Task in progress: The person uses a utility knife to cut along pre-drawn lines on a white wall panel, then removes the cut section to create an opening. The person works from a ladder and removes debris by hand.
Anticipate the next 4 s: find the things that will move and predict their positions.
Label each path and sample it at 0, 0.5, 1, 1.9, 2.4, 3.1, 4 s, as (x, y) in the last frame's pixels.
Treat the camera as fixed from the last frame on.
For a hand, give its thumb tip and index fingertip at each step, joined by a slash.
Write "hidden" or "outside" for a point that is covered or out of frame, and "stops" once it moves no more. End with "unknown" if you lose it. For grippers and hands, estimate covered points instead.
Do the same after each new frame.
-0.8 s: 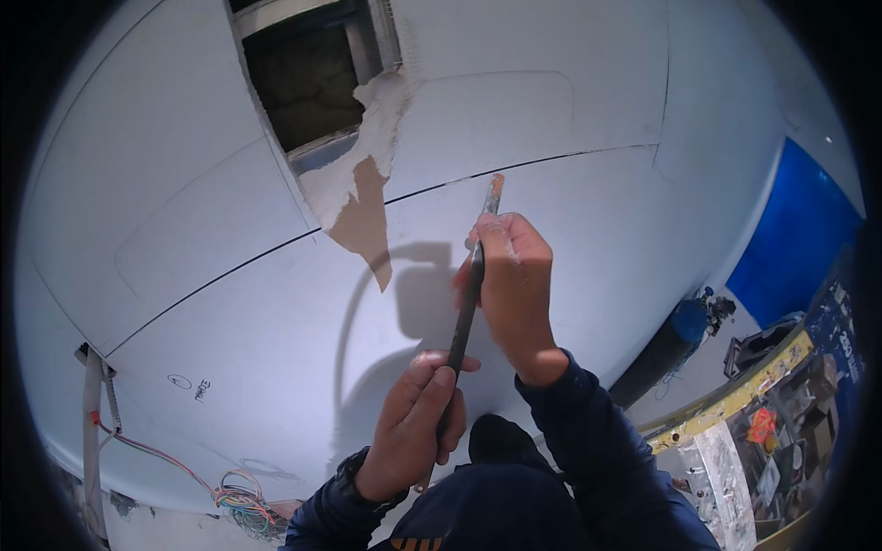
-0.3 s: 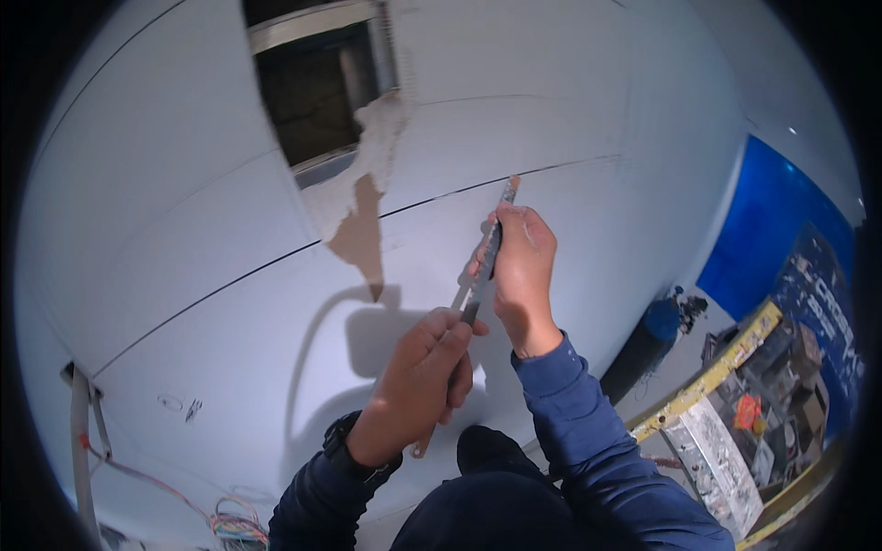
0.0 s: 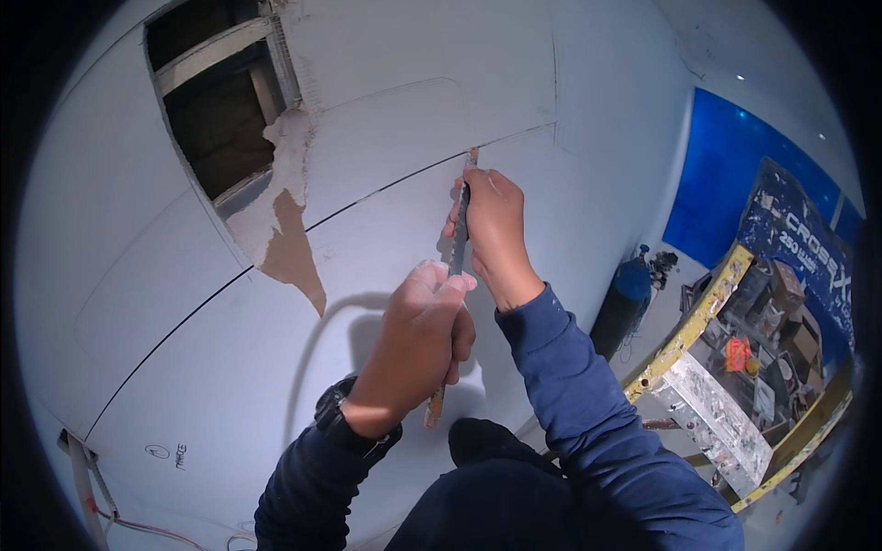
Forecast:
dark hacksaw blade with orange ends: (455, 273) (429, 246) (425, 218) (409, 228) (411, 231) (396, 247) (373, 230)
left hand: (457, 276)/(473, 293) (422, 250)/(434, 277) (405, 223)/(427, 248) (387, 231)/(410, 261) (392, 229)/(413, 263) (382, 255)/(402, 276) (350, 230)/(380, 256)
right hand: (470, 168)/(457, 187) (457, 162)/(448, 182) (456, 156)/(447, 176) (450, 159)/(442, 178) (448, 165)/(439, 184) (443, 164)/(431, 183) (432, 163)/(424, 179)

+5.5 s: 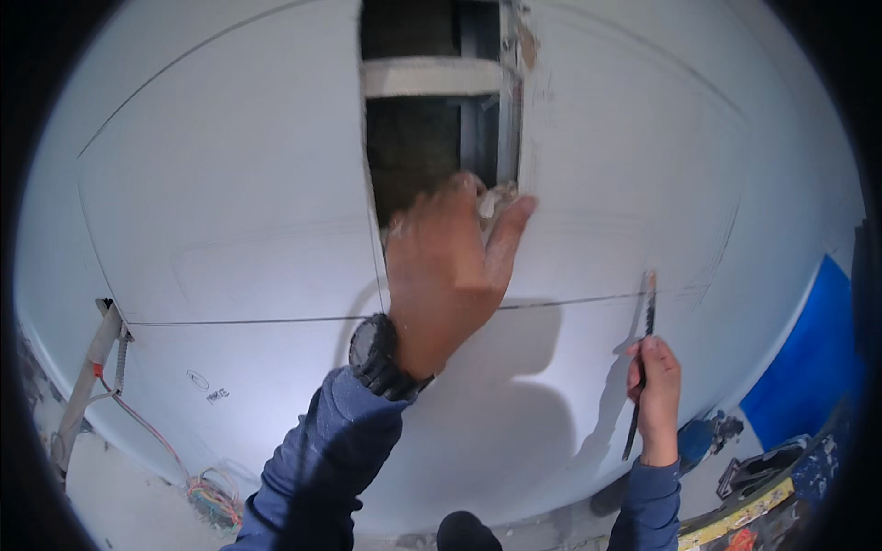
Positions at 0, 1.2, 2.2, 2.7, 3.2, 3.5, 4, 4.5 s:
dark hacksaw blade with orange ends: (644, 366) (644, 165) (638, 179) (588, 219) (554, 212) (579, 240) (619, 288) (583, 255)
left hand: (527, 215)/(473, 193) (544, 258)/(478, 196) (530, 258)/(460, 195) (515, 238)/(486, 194) (512, 226)/(481, 194) (515, 228)/(486, 198) (517, 237)/(495, 207) (514, 242)/(492, 214)
right hand: (650, 337)/(630, 356) (616, 143)/(635, 148) (608, 174)/(621, 162) (580, 215)/(585, 219) (549, 217)/(563, 213) (576, 250)/(587, 254) (614, 305)/(622, 308) (574, 264)/(585, 277)

